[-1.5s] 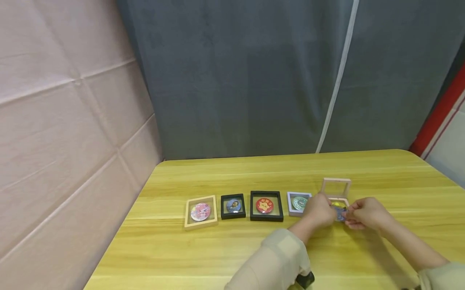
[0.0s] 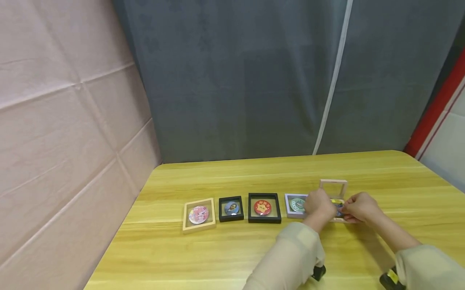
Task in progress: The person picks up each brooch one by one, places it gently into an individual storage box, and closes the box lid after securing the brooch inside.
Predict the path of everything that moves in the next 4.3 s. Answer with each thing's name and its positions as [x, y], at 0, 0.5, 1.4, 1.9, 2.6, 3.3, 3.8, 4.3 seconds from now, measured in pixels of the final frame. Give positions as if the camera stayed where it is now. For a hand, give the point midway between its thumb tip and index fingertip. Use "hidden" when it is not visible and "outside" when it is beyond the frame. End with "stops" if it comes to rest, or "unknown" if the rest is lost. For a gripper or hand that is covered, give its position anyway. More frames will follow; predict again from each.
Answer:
left hand: [330, 210] [330, 211] [328, 209] [322, 191] [331, 191] [336, 197] [334, 204] unknown

